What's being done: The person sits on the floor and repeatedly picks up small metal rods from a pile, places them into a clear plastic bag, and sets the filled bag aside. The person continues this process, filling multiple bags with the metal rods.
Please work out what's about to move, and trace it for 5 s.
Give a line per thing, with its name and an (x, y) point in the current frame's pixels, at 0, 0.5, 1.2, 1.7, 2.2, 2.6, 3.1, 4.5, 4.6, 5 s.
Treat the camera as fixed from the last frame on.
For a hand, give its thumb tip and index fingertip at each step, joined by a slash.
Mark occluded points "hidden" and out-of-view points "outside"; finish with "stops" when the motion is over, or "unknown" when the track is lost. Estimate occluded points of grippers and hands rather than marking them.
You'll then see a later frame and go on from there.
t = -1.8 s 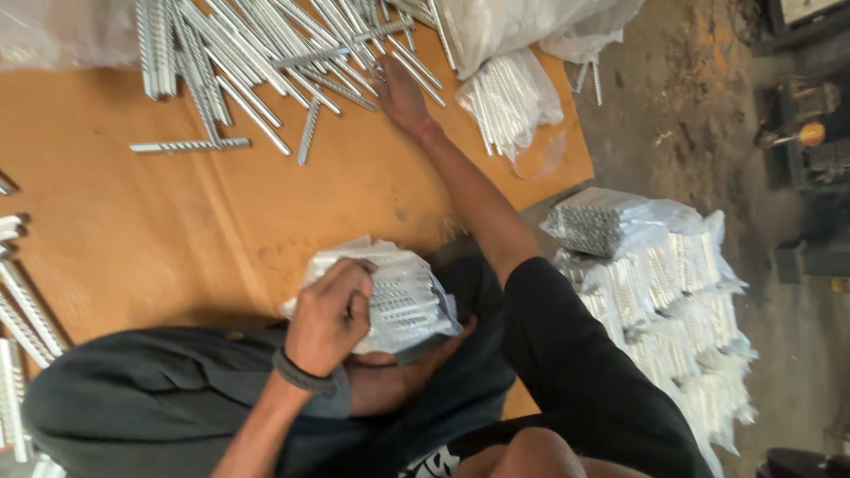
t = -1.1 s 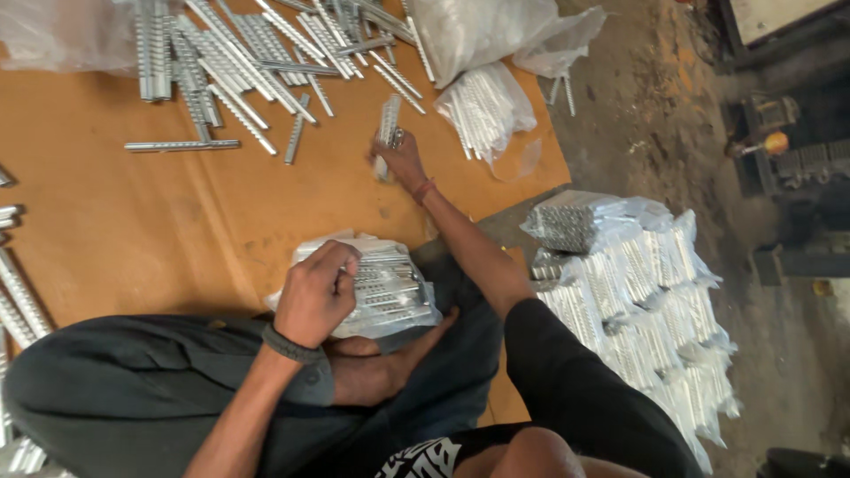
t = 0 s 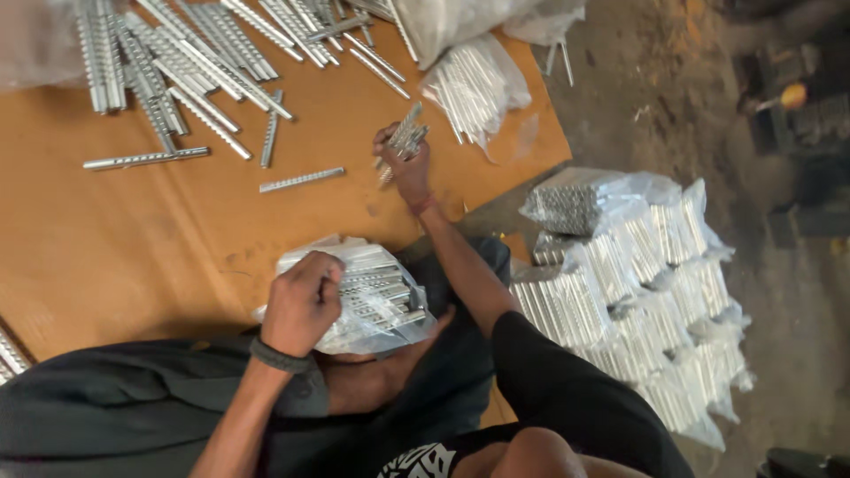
clear plastic bag filled with metal rods: (361, 295) (393, 313) (359, 329) (352, 326) (341, 312) (325, 292) (295, 256) (358, 322) (361, 324) (351, 324)
handful of metal rods: (401, 141) (403, 171) (400, 268) (384, 296) (382, 282) hidden hidden hidden hidden hidden
handful of metal rods: hidden hidden hidden hidden hidden hidden (236, 7) (402, 231) (406, 273) (378, 303)
left hand: (326, 279)/(332, 272) (344, 302)/(358, 295) (346, 351)/(339, 288) (343, 367)/(343, 293) (344, 345)/(340, 274) (330, 328)/(326, 255) (321, 305)/(326, 238) (360, 360)/(351, 320) (369, 377)/(340, 318) (353, 384)/(337, 310)
right hand: (378, 147)/(387, 141) (374, 170)/(385, 174) (398, 288)/(400, 272) (338, 347)/(328, 314) (344, 335)/(328, 295) (306, 103)/(319, 119) (228, 32)/(234, 20) (397, 256)/(404, 237) (419, 291)/(418, 267) (348, 360)/(340, 328)

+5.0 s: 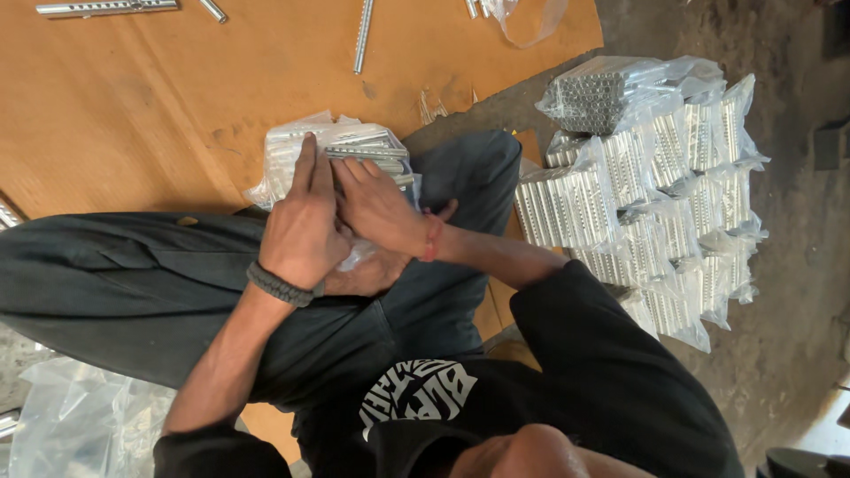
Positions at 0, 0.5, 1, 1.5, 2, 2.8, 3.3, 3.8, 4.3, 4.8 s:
clear plastic bag filled with metal rods: (335, 170) (346, 181) (354, 185) (343, 164) (347, 171) (353, 163) (343, 165) (342, 170) (354, 170) (362, 171)
left hand: (337, 225)/(317, 148) (335, 208)/(315, 139) (327, 206)/(317, 144) (284, 189)/(284, 116) (268, 172)/(281, 130) (285, 156)/(272, 107) (264, 159)/(266, 123) (251, 153)/(247, 124) (277, 127)/(287, 99) (275, 113)/(289, 81)
right hand: (335, 212)/(326, 178) (415, 171)/(406, 163) (411, 167)/(413, 164) (420, 118)/(427, 123) (409, 140)/(398, 125) (383, 122)/(369, 103) (370, 128)/(373, 123) (373, 143)/(352, 104) (433, 97)/(383, 75) (364, 100)/(367, 68)

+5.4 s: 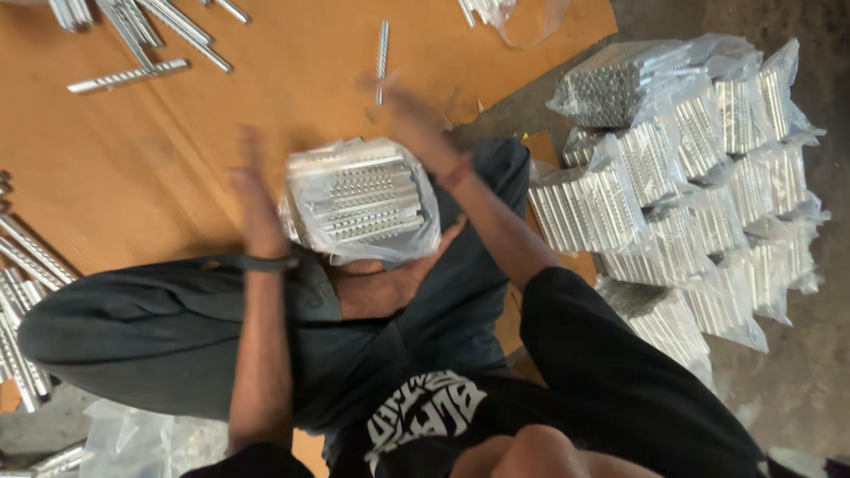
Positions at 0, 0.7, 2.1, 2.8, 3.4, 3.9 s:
clear plastic bag filled with metal rods: (361, 199) (361, 197) (618, 80) hidden hidden hidden
left hand: (240, 177)/(245, 135) (337, 197)/(308, 202) (630, 93)/(621, 105) (298, 260)/(294, 250) outside outside
right hand: (391, 100)/(379, 79) (408, 185)/(426, 184) (665, 52)/(658, 57) (439, 124)/(444, 123) (345, 169)/(354, 176) (351, 164)/(358, 171)

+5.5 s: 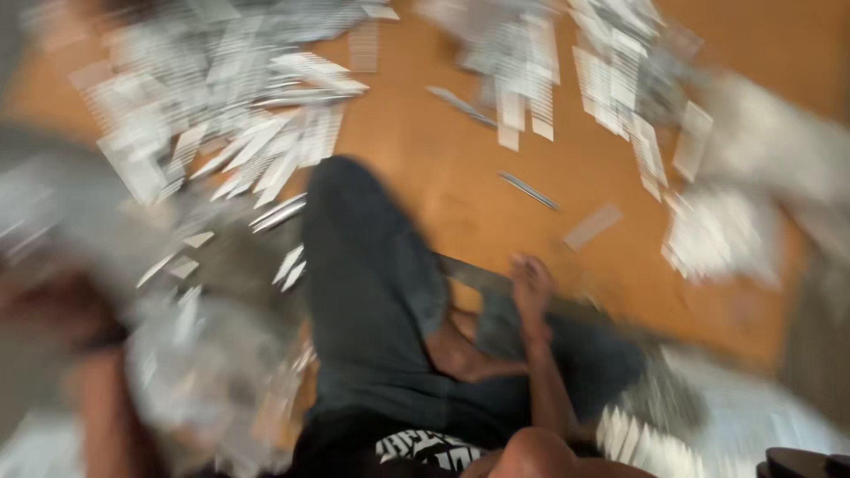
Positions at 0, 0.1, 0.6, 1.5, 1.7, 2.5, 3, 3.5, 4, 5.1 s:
empty clear plastic bag: hidden outside outside outside (13, 389) (332, 241) (408, 157) (445, 112) (506, 198) (484, 187)
crumpled clear plastic bag: (33, 212) (23, 201) (118, 169) (202, 200) (190, 202) stops
left hand: (63, 280)/(32, 267) (82, 283)/(51, 270) (161, 297)/(133, 297) outside outside (180, 220)/(196, 243) (377, 269)/(386, 223) (431, 106)/(373, 40) (445, 197)/(472, 160) (447, 70)/(427, 76)
right hand: (517, 258)/(514, 261) (505, 253)/(500, 257) (245, 240)/(242, 187) (175, 323)/(189, 244) (157, 386)/(149, 339) (425, 265)/(458, 217) (420, 228)/(426, 211) (416, 225)/(411, 226) (548, 204)/(571, 194) (536, 227)/(532, 232)

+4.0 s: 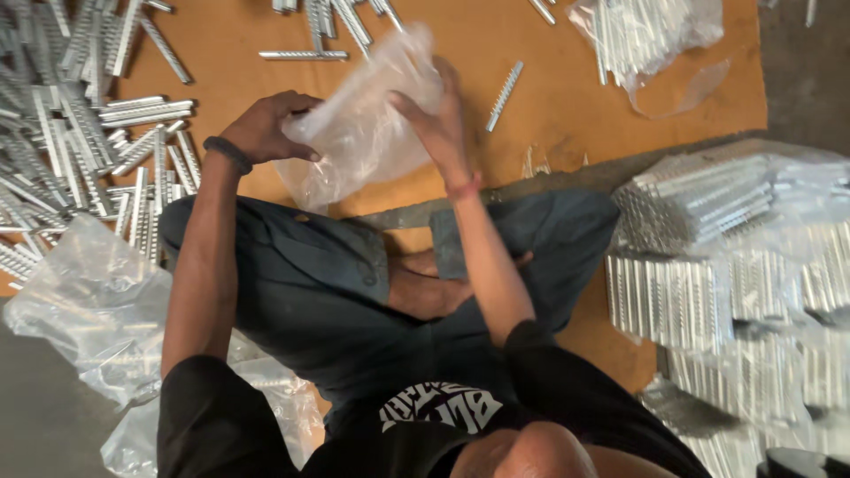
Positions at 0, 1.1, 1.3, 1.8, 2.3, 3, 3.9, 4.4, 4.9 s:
empty clear plastic bag: (365, 122) (350, 123) (378, 100) (395, 98) (345, 97) (183, 10) (204, 50) (197, 39) (180, 8)
large clear plastic bag: outside outside outside outside outside outside (462, 26) outside outside
bunch of metal rods: outside outside outside outside outside outside (465, 113) (458, 61) (458, 61)
left hand: (312, 158)/(315, 104) (219, 24)/(209, 43) (293, 92)/(294, 99) (297, 83)/(300, 97) (246, 76)/(214, 46) (144, 31)/outside (165, 65)/(142, 21) (166, 43)/(142, 8) (154, 31)/outside
right hand: (398, 105)/(419, 78) (430, 130)/(432, 137) (448, 120)/(442, 120) (454, 127)/(447, 128) (418, 139)/(420, 135) outside (447, 55)/(474, 17) outside outside

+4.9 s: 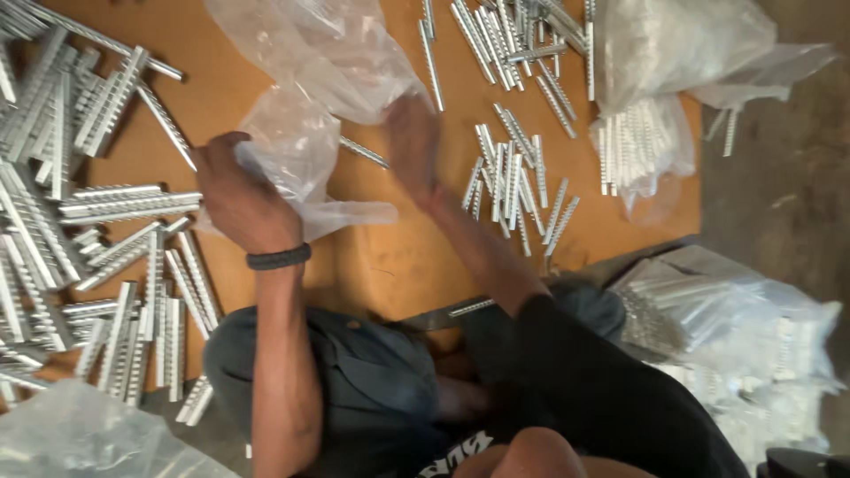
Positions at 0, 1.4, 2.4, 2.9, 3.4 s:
empty clear plastic bag: (292, 159) (303, 192) (296, 198) stops
large clear plastic bag: (325, 53) (344, 65) (348, 105) (361, 116) (446, 97)
left hand: (251, 182)/(244, 142) (357, 222)/(345, 170) (369, 227)/(340, 173) stops

